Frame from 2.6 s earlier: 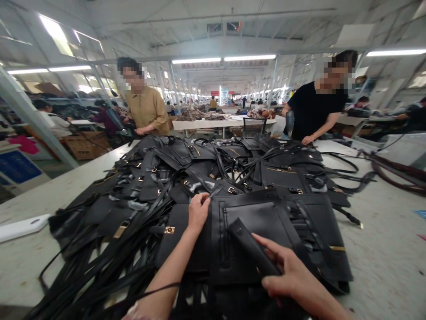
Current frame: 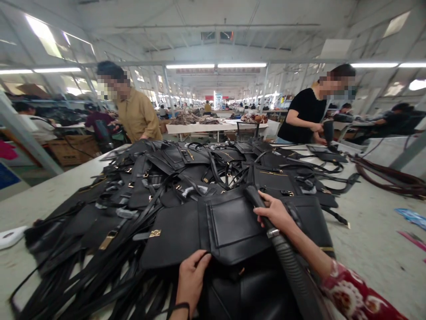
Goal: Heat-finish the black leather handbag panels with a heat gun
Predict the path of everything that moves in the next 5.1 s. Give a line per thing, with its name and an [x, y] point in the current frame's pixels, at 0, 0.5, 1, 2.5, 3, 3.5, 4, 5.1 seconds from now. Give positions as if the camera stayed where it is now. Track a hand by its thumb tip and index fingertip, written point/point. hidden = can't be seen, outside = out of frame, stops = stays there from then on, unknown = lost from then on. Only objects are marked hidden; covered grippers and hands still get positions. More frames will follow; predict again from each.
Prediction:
black nozzle tool with ribbed hose: [262, 210] [234, 270] [247, 282] [373, 282] [355, 286] [338, 291] [298, 265] [289, 257]
black leather handbag panel: [206, 231] [212, 232] [213, 234] [195, 198] [193, 174] [233, 225] [235, 223] [237, 233]
left hand: [211, 254]/[213, 259] [213, 257]/[217, 263] [212, 265]/[220, 259] [172, 199]/[173, 191] [209, 162]/[208, 167] [232, 257]/[234, 232] [231, 255]/[233, 231] [225, 268]/[239, 260]
right hand: [257, 210]/[258, 192] [251, 319]/[230, 251] outside/[241, 261] outside/[366, 273] unknown

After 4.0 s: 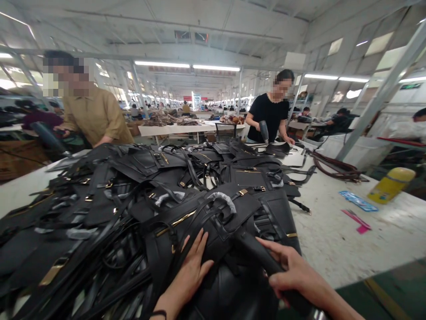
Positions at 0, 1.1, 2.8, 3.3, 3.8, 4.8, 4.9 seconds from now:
black nozzle tool with ribbed hose: [264, 258] [254, 252] [244, 224] [234, 205] [201, 211] [183, 241] [169, 247]
black leather handbag panel: [210, 227] [212, 236] hidden hidden [201, 264] [209, 258] [212, 256]
left hand: [206, 260]/[207, 236] [200, 276]/[213, 264] unknown
right hand: [272, 284]/[256, 239] [273, 284]/[247, 241] [243, 225]/[235, 206] [233, 212]/[224, 190] [203, 223]/[192, 202] [189, 258]/[173, 232] [177, 263]/[161, 241]

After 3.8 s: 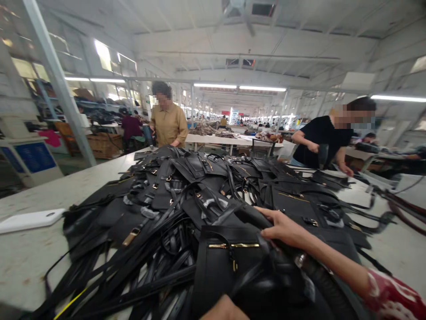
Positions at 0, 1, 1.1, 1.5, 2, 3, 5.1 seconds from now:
black nozzle tool with ribbed hose: [261, 222] [243, 246] [229, 247] [230, 228] [255, 304] [240, 307] hidden
black leather handbag panel: [260, 277] [261, 275] [265, 274] [265, 276] [281, 274] [285, 285] [233, 172]
left hand: [249, 311]/[255, 314] [206, 250]/[202, 233] [208, 253]/[205, 234] [204, 274]/[204, 253] [219, 276]/[220, 279] [214, 286]/[214, 290] [239, 241]/[242, 228]
right hand: [265, 236]/[250, 211] [252, 266]/[232, 234] [238, 266]/[220, 238] [226, 238]/[219, 212] outside/[245, 280] outside/[229, 284] unknown

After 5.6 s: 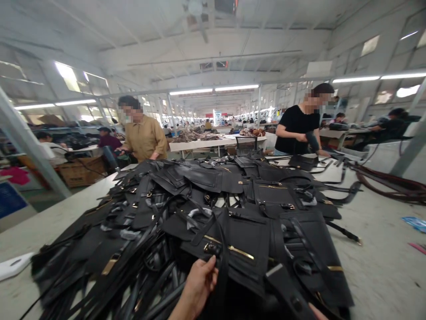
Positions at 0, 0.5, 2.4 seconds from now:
black leather handbag panel: [218, 242] [227, 250] [229, 244]
left hand: [218, 257]/[215, 271] [249, 292]/[246, 303] [209, 301]/[210, 283]

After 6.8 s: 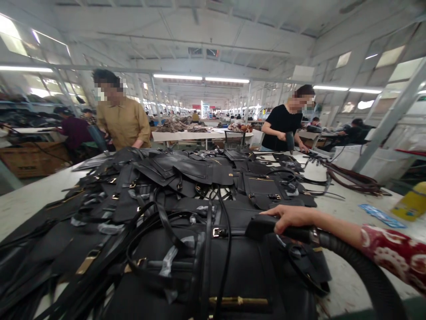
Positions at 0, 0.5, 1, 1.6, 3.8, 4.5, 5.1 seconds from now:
black nozzle tool with ribbed hose: [274, 228] [236, 226] [215, 229] [209, 252] [309, 300] [230, 270] [238, 211]
black leather handbag panel: hidden hidden hidden [198, 280] [230, 252] [219, 253] [225, 261]
right hand: [277, 233]/[255, 217] [239, 239]/[224, 214] [217, 237]/[203, 219] [215, 274]/[199, 239] outside/[307, 283] [244, 289]/[224, 247] [234, 218]/[225, 201]

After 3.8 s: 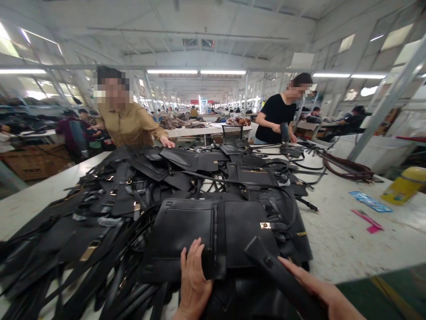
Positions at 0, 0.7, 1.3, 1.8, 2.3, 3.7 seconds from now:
black nozzle tool with ribbed hose: [276, 274] [212, 252] [222, 201] [235, 229] [229, 231] [232, 213]
black leather handbag panel: [216, 238] [207, 240] [211, 246] [218, 242] hidden [217, 244]
left hand: [208, 266]/[204, 246] [199, 272]/[206, 272] [215, 274]/[222, 273] [221, 208]/[218, 210] unknown
right hand: outside/[277, 261] [223, 268]/[209, 233] [217, 207]/[212, 192] [242, 252]/[233, 218] [229, 245]/[223, 214] [232, 225]/[224, 203]

